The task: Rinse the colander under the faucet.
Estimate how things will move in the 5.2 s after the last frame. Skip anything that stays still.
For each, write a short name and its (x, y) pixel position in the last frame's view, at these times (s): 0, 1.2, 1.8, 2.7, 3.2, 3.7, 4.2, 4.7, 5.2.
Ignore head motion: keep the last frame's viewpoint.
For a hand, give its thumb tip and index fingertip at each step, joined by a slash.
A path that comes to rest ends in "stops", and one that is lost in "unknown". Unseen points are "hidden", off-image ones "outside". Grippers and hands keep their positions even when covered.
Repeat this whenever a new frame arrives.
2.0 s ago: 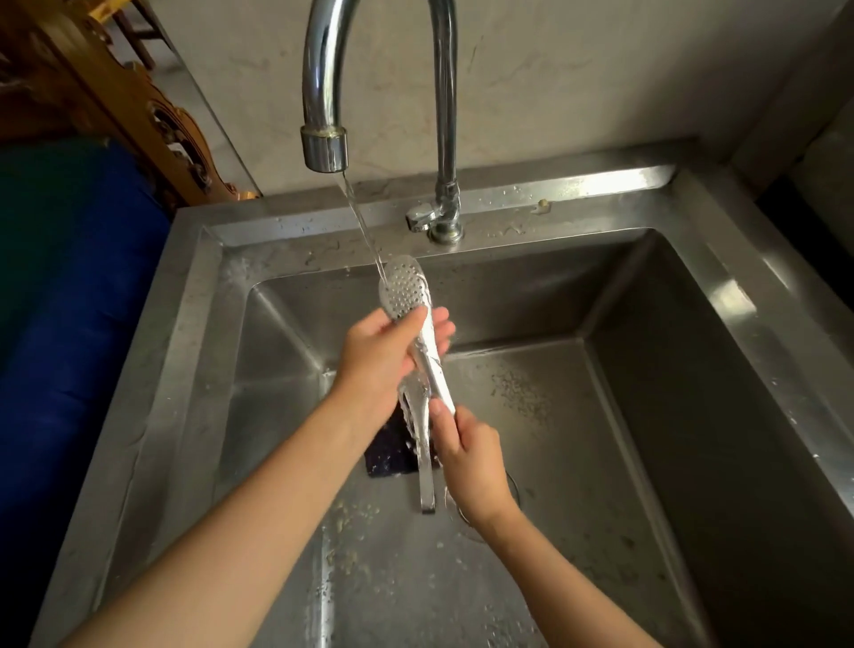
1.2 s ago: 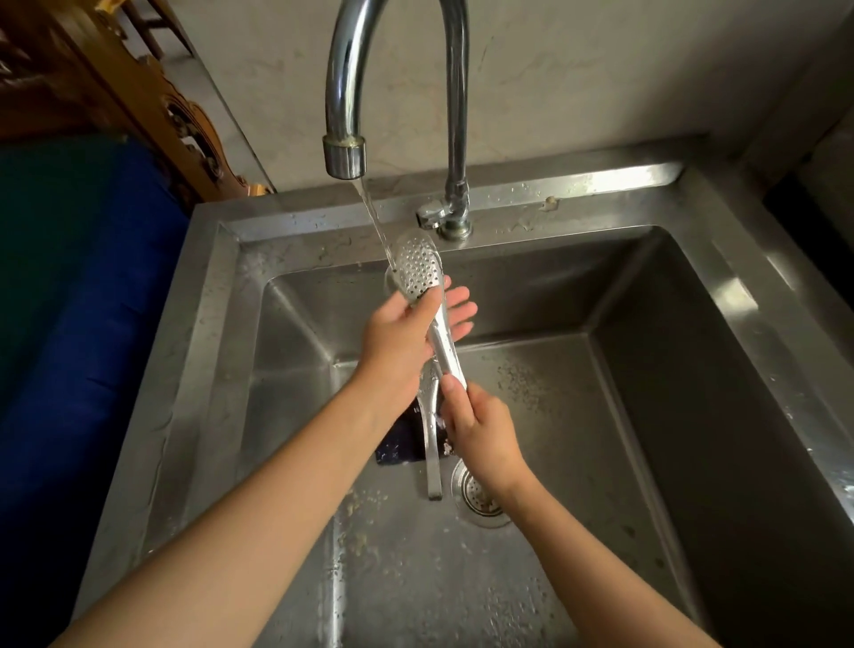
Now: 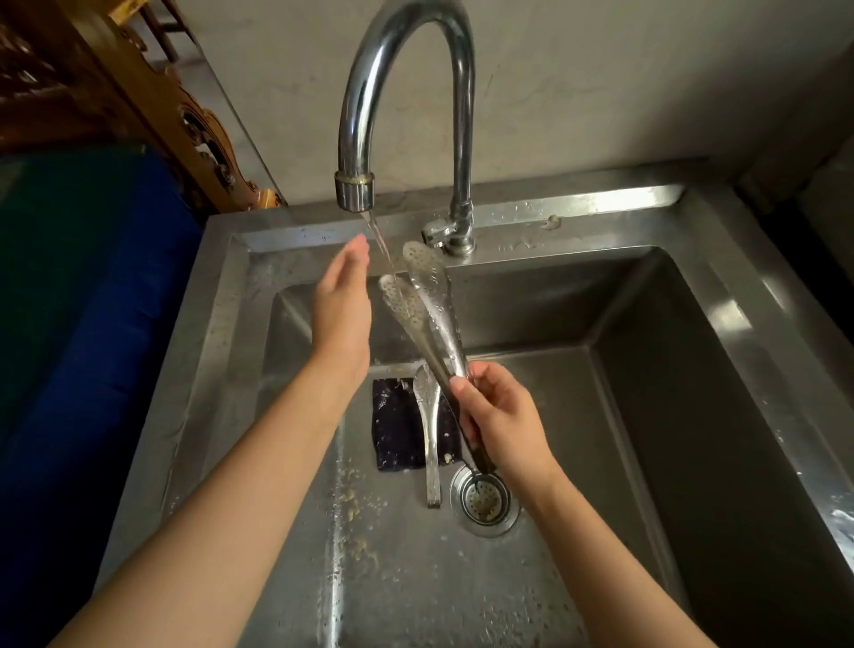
perforated steel tongs: (444, 358) (436, 324) (424, 332) (432, 338) (424, 332) (428, 338) (422, 332) (419, 309) (413, 337)
left hand: (362, 252)/(366, 240) (434, 277)/(442, 281) (388, 260)/(421, 282) (427, 255)/(423, 267) (411, 229)/(441, 231) (415, 231)/(436, 262) (431, 275)/(442, 273) (419, 289)/(450, 313) (418, 300)/(425, 343)
right hand: (455, 377)/(453, 384) (439, 358)/(437, 348) (422, 362)/(446, 331) (428, 373)/(426, 412) (430, 375)/(438, 419) (427, 373)/(431, 420) (419, 350)/(424, 404) (414, 332)/(408, 371) (434, 393)/(412, 435)

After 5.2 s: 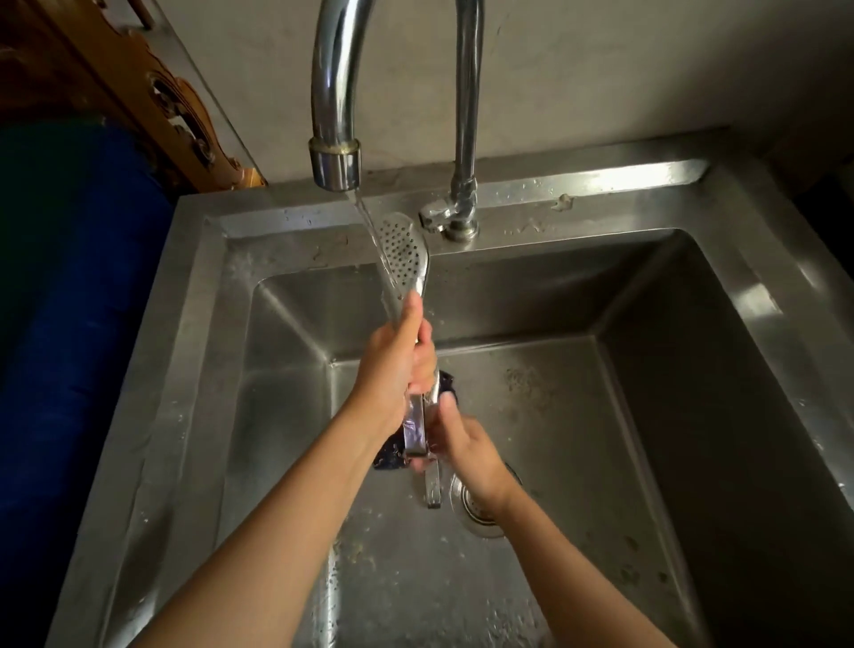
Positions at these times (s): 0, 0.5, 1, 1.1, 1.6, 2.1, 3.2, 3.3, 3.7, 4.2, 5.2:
perforated steel tongs: (411, 334) (405, 304) (369, 353) (365, 364) (411, 374) (398, 361) (427, 376) (423, 374) (421, 344) (429, 354) (417, 337)
perforated steel tongs: (432, 474) (430, 426) (442, 413) (441, 390) (443, 383) (423, 374) (460, 401) (458, 403) (457, 374) (418, 364) (441, 334)
left hand: (417, 292)/(425, 341) (414, 257)/(423, 304) (399, 325)/(392, 341) (395, 334)/(390, 342) (444, 328)/(449, 346) (441, 319)/(438, 313) (401, 220)/(413, 202) (413, 221)/(421, 211) (410, 217)/(428, 194) (416, 231)/(388, 239) (331, 229)/(303, 185)
right hand: (435, 394)/(411, 440) (426, 451)/(443, 449) (438, 427)/(438, 437) (437, 403)/(437, 418) (432, 400)/(428, 381) (404, 235)/(420, 232) (400, 244)/(400, 176) (409, 262)/(421, 186) (405, 383)/(401, 348) (409, 390)/(418, 384) (418, 386)/(423, 327)

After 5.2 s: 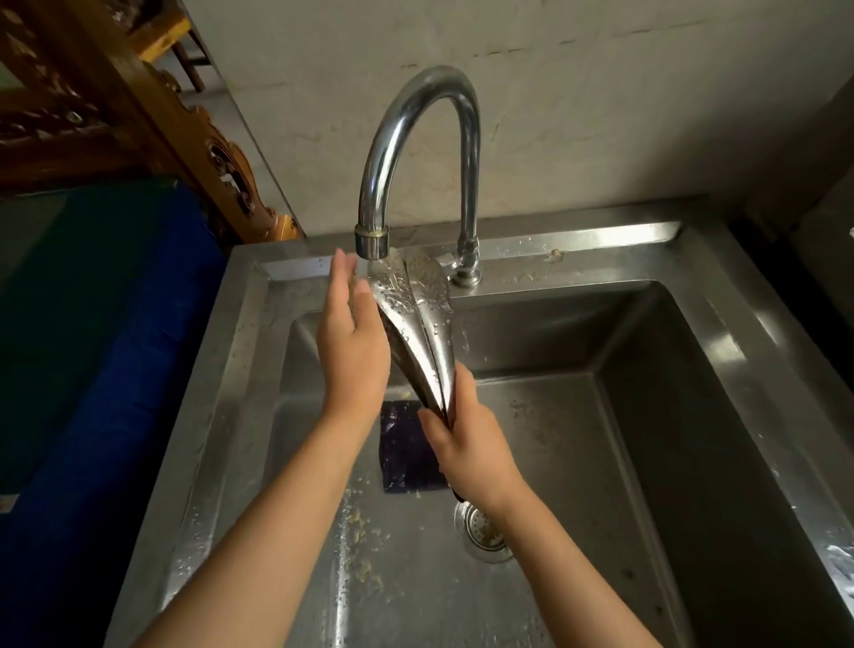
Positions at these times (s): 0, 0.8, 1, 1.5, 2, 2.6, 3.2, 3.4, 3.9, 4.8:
perforated steel tongs: (424, 367) (425, 372) (434, 357) (439, 345) (427, 332) (420, 363) (421, 354) (421, 351) (435, 348) (425, 352)
perforated steel tongs: (440, 363) (434, 377) (425, 361) (429, 350) (417, 345) (401, 367) (399, 364) (398, 364) (411, 358) (404, 360)
left hand: (361, 282)/(341, 249) (409, 250)/(452, 280) (443, 298)/(454, 291) (439, 253)/(467, 280) (429, 302)/(415, 289) (450, 337)/(445, 358) (445, 345)/(434, 380) (448, 344)/(429, 379) (462, 345)/(440, 380) (451, 338)/(442, 368)
right hand: (424, 409)/(430, 359) (407, 421)/(426, 418) (417, 391)/(435, 400) (430, 370)/(450, 379) (413, 387)/(417, 382) (406, 406)/(412, 430) (404, 407)/(418, 443) (403, 406)/(415, 441) (410, 401)/(418, 436) (405, 397)/(413, 432)

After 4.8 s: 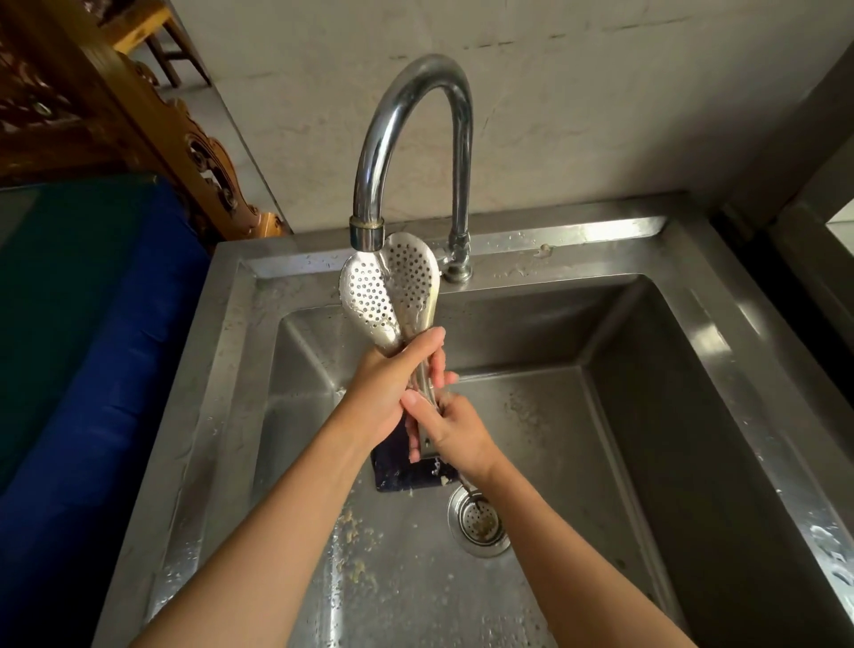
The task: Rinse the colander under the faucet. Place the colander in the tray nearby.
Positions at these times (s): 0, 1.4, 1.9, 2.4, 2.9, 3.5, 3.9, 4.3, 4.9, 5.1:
perforated steel tongs: (419, 347) (407, 356) (403, 324) (406, 366) (416, 442) (394, 475) (318, 464) outside hidden hidden
perforated steel tongs: (398, 355) (404, 353) (401, 325) (412, 363) (437, 438) (449, 443) (424, 397) (234, 371) hidden outside
left hand: (445, 333)/(437, 363) (402, 286)/(412, 314) (404, 248)/(417, 284) (416, 295)/(417, 337) (443, 422)/(449, 425) (407, 447)/(407, 444) (341, 433)/(344, 442) (5, 510)/(28, 505) unknown
right hand: (399, 393)/(408, 429) (467, 318)/(445, 326) (433, 284)/(423, 267) (420, 325)/(423, 290) (433, 484)/(441, 445) (449, 465)/(443, 471) (427, 413)/(435, 413) (230, 394)/(268, 392) unknown

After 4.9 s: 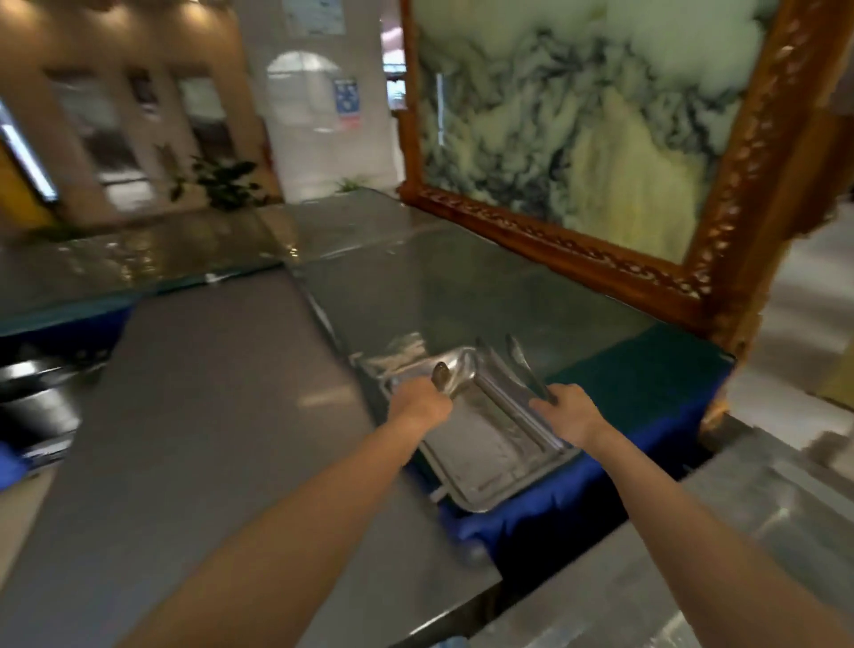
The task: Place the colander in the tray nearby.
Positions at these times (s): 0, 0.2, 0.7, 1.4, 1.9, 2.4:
perforated steel tongs: (430, 404) (406, 396) (433, 428) (459, 424) (462, 386) (459, 443)
perforated steel tongs: (534, 387) (499, 386) (507, 415) (517, 413) stops
left hand: (443, 399)/(438, 398) (418, 394)/(416, 400) (435, 428)/(441, 442) (466, 422)/(473, 430) (461, 395)/(469, 396) (435, 425)/(437, 428)
right hand: (534, 402)/(550, 412) (506, 404)/(510, 415) (509, 430)/(518, 422) (514, 437)/(528, 418) (463, 411)/(460, 417) (473, 457)/(480, 448)

